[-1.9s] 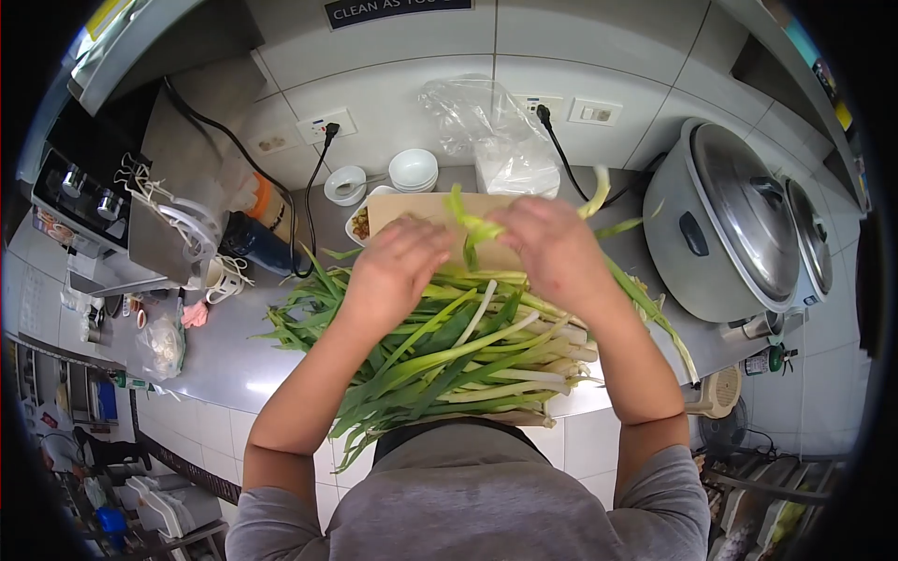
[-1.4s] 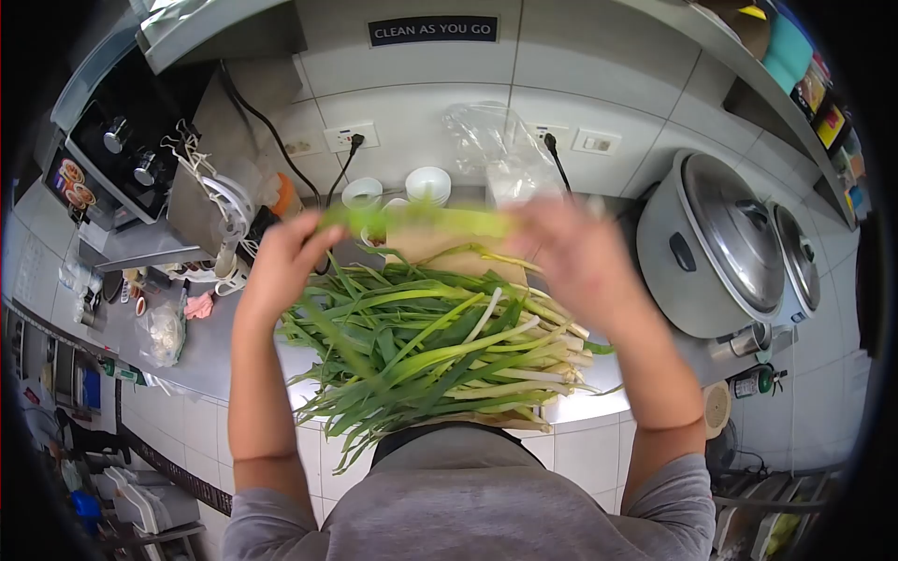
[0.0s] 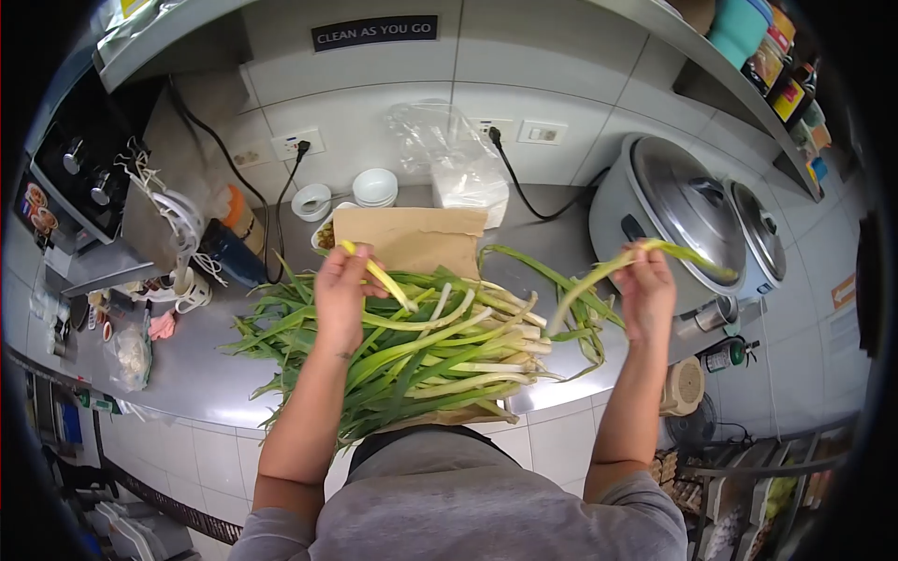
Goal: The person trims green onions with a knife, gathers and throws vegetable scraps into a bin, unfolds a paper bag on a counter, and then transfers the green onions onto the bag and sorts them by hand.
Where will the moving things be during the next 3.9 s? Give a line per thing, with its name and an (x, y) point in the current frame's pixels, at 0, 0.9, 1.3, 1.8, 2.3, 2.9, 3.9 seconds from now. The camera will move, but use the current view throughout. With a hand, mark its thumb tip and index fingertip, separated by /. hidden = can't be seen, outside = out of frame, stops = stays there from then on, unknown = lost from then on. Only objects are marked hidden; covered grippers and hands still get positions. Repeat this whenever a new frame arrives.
brown paper bag: (414, 302) (414, 302) (414, 302) (414, 302) (408, 319) (411, 306) (415, 308)
peeled green onion stalk: (379, 276) (460, 336) (383, 324) (383, 324) (383, 324) (383, 324) hidden
green onion outer leaf: (638, 252) (616, 271) (586, 310) stops
left hand: (366, 249)/(374, 253) (462, 308)/(469, 324) (366, 322)/(366, 313) (326, 430)/(311, 412) (359, 451)/(355, 432) (351, 401)/(346, 398) (353, 334)/(348, 334)
right hand: (641, 249)/(635, 242) (594, 264)/(601, 270) (599, 283)/(605, 272) (410, 340)/(388, 320) (471, 441)/(451, 420) (499, 411)/(499, 405) (496, 379)/(514, 366)

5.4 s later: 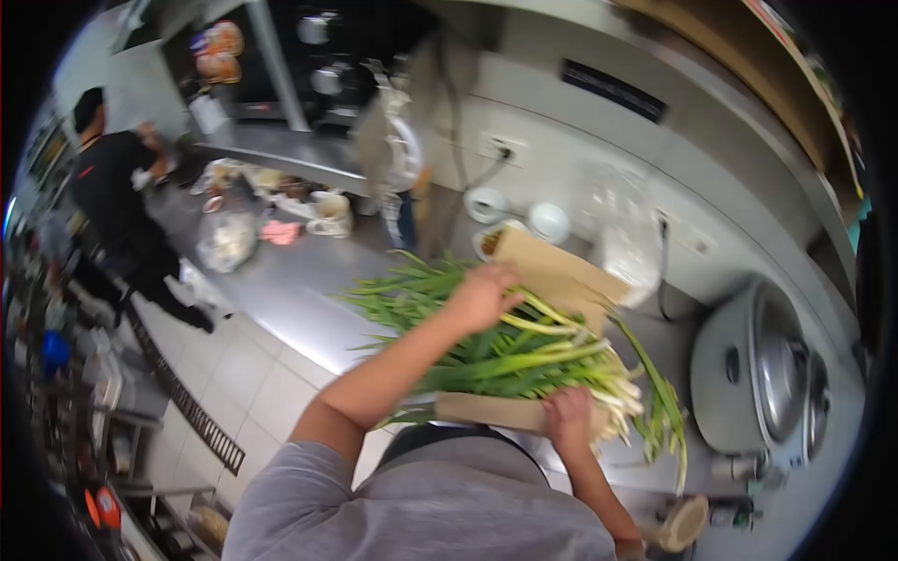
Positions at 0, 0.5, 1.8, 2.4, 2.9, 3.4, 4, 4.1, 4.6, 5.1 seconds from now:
brown paper bag: (533, 337) (542, 338) (556, 359) stops
bunch of peeled green onions: (498, 337) (526, 351) (574, 395) (583, 393) (582, 384) (561, 389) (565, 390) (568, 391) (579, 400) (593, 398)
left hand: (520, 294)/(517, 280) (534, 354)/(535, 353) (591, 397)/(610, 367) (592, 398)/(593, 374) (580, 428)/(608, 362) (579, 404)/(595, 359) (583, 408)/(600, 365) (587, 411)/(603, 369) unknown
right hand: (545, 405)/(550, 400) (568, 383)/(570, 376) (602, 445)/(608, 425) (589, 450)/(600, 428) (598, 421)/(608, 406) (585, 435)/(577, 426) (578, 427)/(581, 426) (582, 428)/(582, 426) (593, 430)/(584, 424) (604, 404)/(595, 389)

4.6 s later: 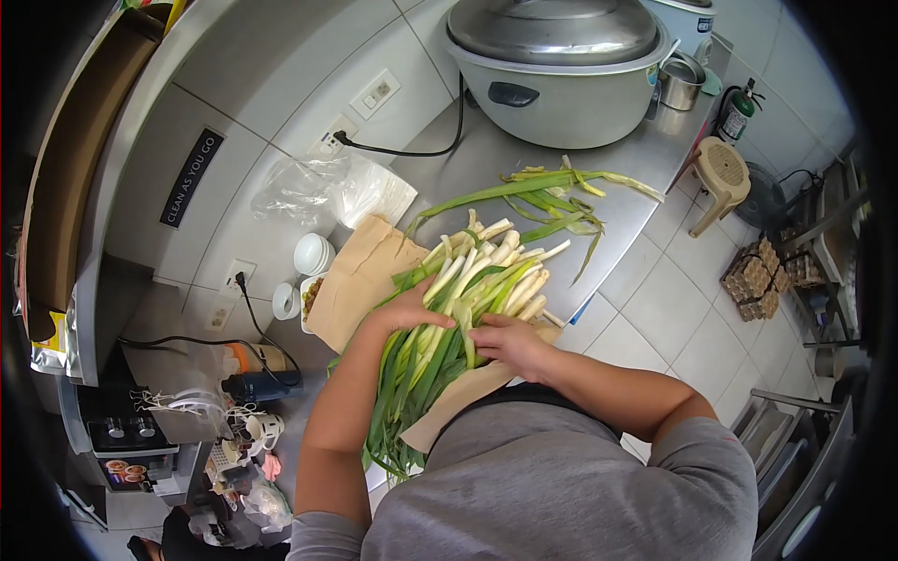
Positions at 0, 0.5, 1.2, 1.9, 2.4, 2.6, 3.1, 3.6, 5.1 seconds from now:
bunch of peeled green onions: (438, 330) (431, 324) (357, 316) (154, 320) (259, 522) (272, 515) (291, 485) (288, 488) (293, 468)
right hand: (472, 333)/(475, 327) (433, 323)/(426, 315) (364, 255)/(351, 254) (117, 122)/(64, 182) (247, 464)/(241, 466) (273, 474)/(267, 477) (309, 471)/(317, 473) (515, 408)/(546, 397) (397, 352)/(395, 346)

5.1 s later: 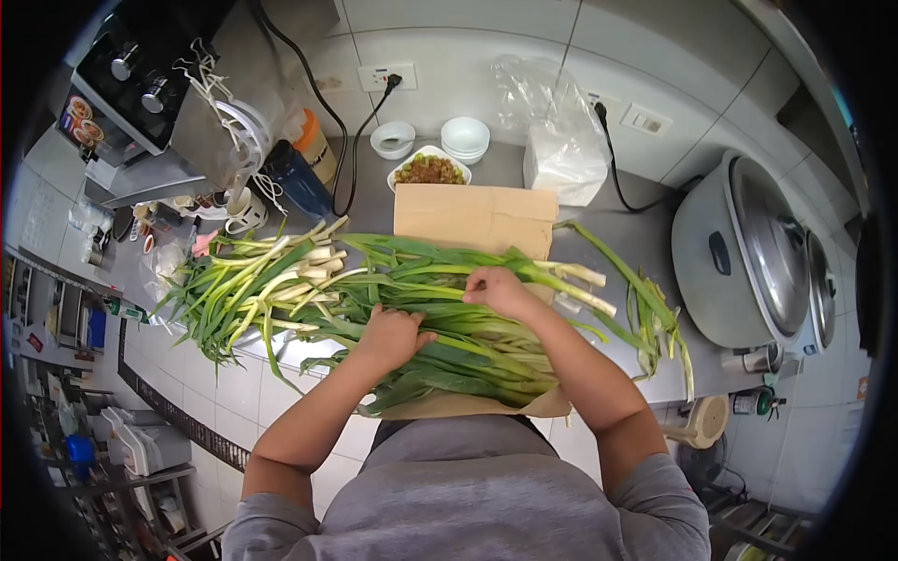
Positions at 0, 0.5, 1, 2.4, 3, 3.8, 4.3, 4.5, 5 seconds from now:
long wilted green onion leaf: (470, 297) (433, 295) (417, 267) (436, 271) (533, 204) hidden hidden hidden hidden
small bunch of green onions: (470, 266) (470, 266) (470, 266) (470, 266) (470, 266) (470, 266) (488, 265) (495, 265) (497, 267)
left hand: (430, 336)/(421, 312) (430, 348)/(430, 338) (426, 348)/(425, 329) (434, 279)/(440, 250) (401, 239)/(411, 233) (264, 297)/(274, 233) (506, 284)/(511, 279) (530, 279)/(535, 266) (517, 281)/(507, 255)
right hand: (469, 298)/(469, 291) (446, 291)/(441, 285) (503, 263)/(504, 253) (489, 298)/(486, 283) (674, 237)/(676, 212) (505, 354)/(499, 332) (542, 270)/(540, 262) (538, 260)/(539, 250) (548, 286)/(547, 266)

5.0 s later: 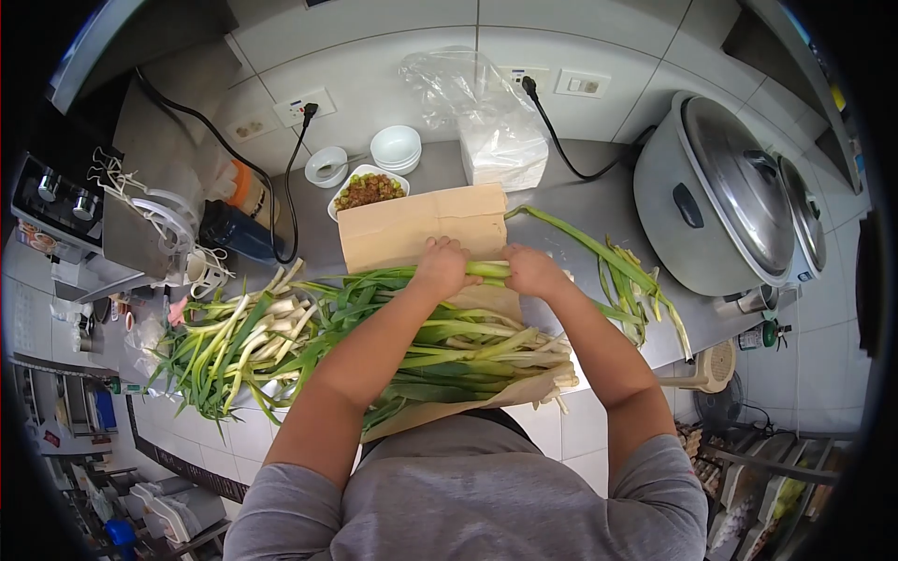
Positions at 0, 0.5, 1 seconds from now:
small bunch of green onions: (456, 272) (435, 251) (430, 332)
left hand: (476, 284)/(461, 260) (428, 272)/(418, 214) (378, 356)/(383, 316)
right hand: (510, 282)/(505, 261) (496, 262)/(496, 243) (494, 338)/(487, 312)

